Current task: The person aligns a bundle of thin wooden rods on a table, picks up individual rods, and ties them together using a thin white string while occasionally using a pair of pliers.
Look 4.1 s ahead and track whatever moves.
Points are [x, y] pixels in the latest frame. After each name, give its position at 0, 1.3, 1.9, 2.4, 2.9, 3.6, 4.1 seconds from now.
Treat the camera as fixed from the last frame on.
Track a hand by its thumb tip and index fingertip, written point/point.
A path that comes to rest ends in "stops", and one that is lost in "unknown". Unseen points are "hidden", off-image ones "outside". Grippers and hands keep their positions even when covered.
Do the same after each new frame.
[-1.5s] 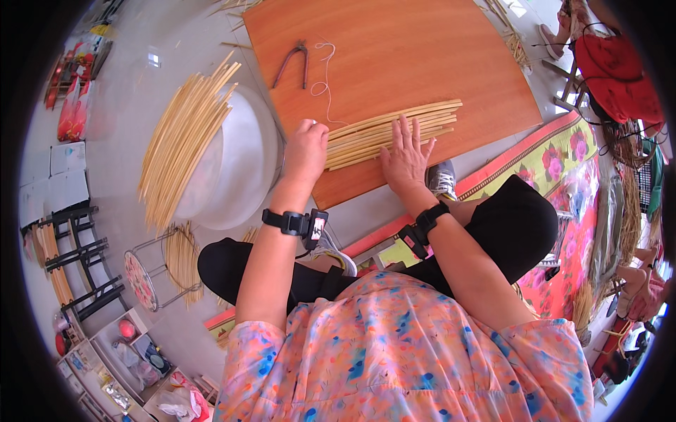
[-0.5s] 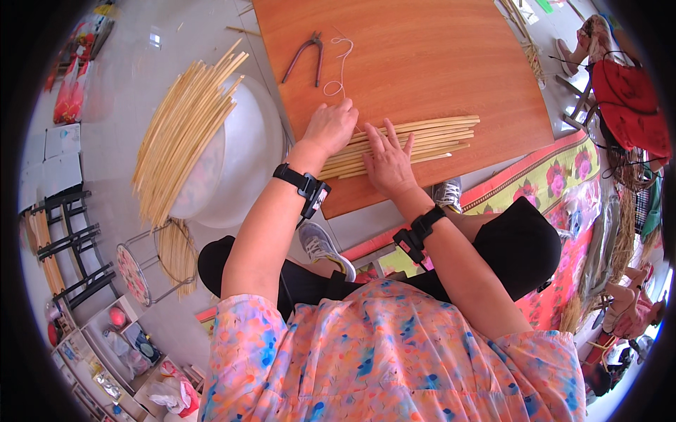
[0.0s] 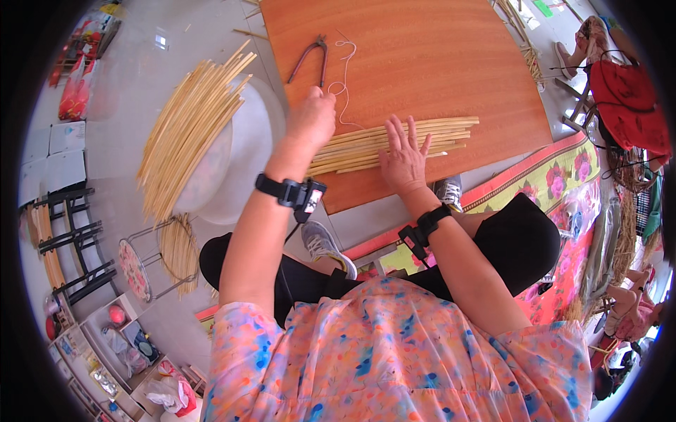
small bundle of thin wooden rods: [378, 145] hidden [385, 142] [385, 142] [394, 143] [385, 147] [384, 147]

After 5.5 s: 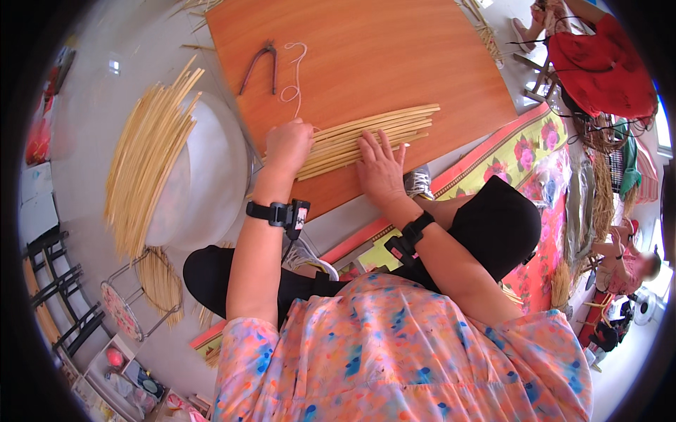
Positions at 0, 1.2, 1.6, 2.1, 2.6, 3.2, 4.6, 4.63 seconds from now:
left hand: [310, 140]/[308, 141] [258, 163]/[256, 164] [263, 162]/[261, 164] [265, 160]/[264, 166] [265, 161]/[264, 167] [265, 161]/[262, 168] [270, 166]/[266, 170] [270, 165]/[266, 170]
right hand: [360, 162]/[362, 139] [437, 111]/[439, 115] [435, 112]/[436, 114] [436, 110]/[438, 113] [436, 109]/[438, 115] [419, 95]/[421, 91] [357, 134]/[354, 126] [355, 134]/[351, 127]

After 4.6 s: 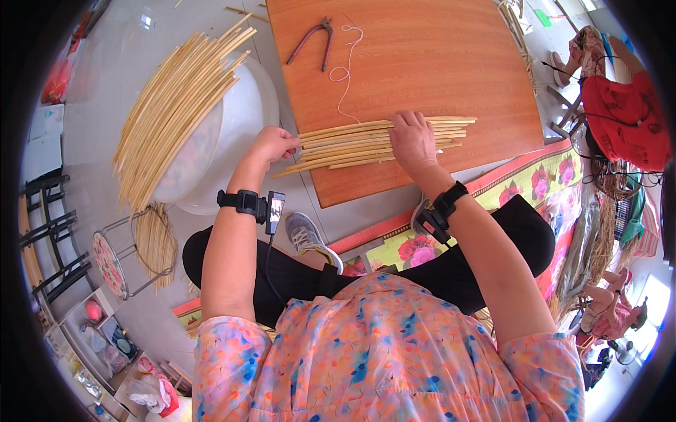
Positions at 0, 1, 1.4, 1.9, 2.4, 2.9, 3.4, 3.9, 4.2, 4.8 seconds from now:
left hand: [300, 142]/[295, 146] [340, 113]/[345, 109] [350, 117]/[348, 115] [348, 114]/[346, 114] [349, 117]/[348, 115] [342, 125]/[341, 121] [341, 127]/[343, 124] [343, 122]/[340, 118] [345, 119]/[344, 113] [351, 115]/[347, 116]
right hand: [393, 129]/[392, 121] [375, 127]/[366, 124] [375, 128]/[364, 123] [378, 129]/[364, 124] [373, 133]/[363, 126] [373, 129]/[365, 125] [371, 129]/[368, 123] [371, 136]/[369, 134] [370, 137]/[366, 128] [373, 142]/[366, 128]

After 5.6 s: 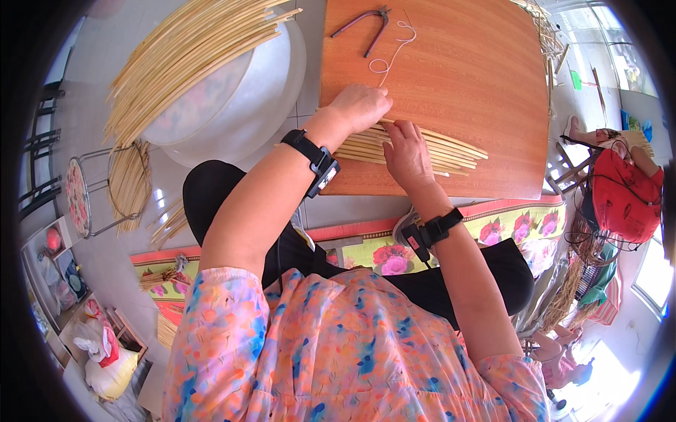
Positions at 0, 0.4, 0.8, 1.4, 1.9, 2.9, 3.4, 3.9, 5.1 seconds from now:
right hand: [388, 145]/[387, 128] [386, 148]/[386, 127] [385, 149]/[385, 129] [381, 148]/[380, 123] [388, 138]/[390, 126] stops

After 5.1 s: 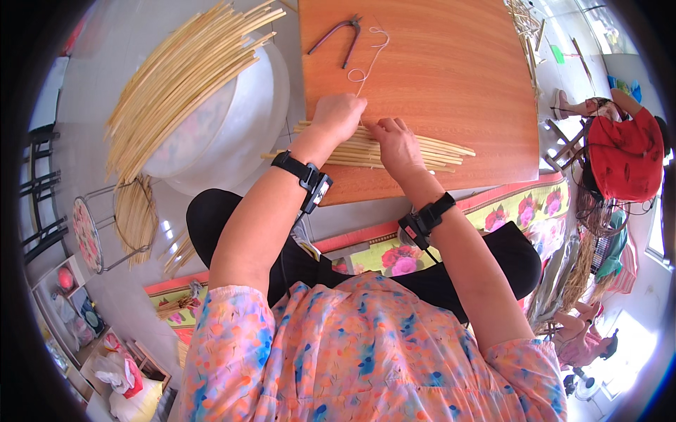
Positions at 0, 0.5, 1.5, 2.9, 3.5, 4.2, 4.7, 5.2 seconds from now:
left hand: [355, 114]/[353, 113] [340, 122]/[346, 118] unknown
right hand: [381, 138]/[368, 126] [382, 137]/[372, 126] [353, 154]/[372, 124] unknown

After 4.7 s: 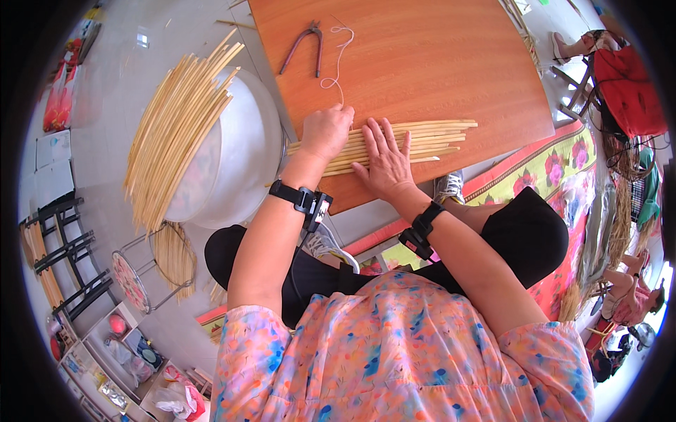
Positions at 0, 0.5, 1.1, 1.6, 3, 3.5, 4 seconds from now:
left hand: [348, 120]/[345, 123] [343, 114]/[337, 115] [348, 171]/[345, 132] [354, 179]/[349, 136] [356, 177]/[347, 136] [354, 179]/[348, 137] [344, 124]/[344, 121]

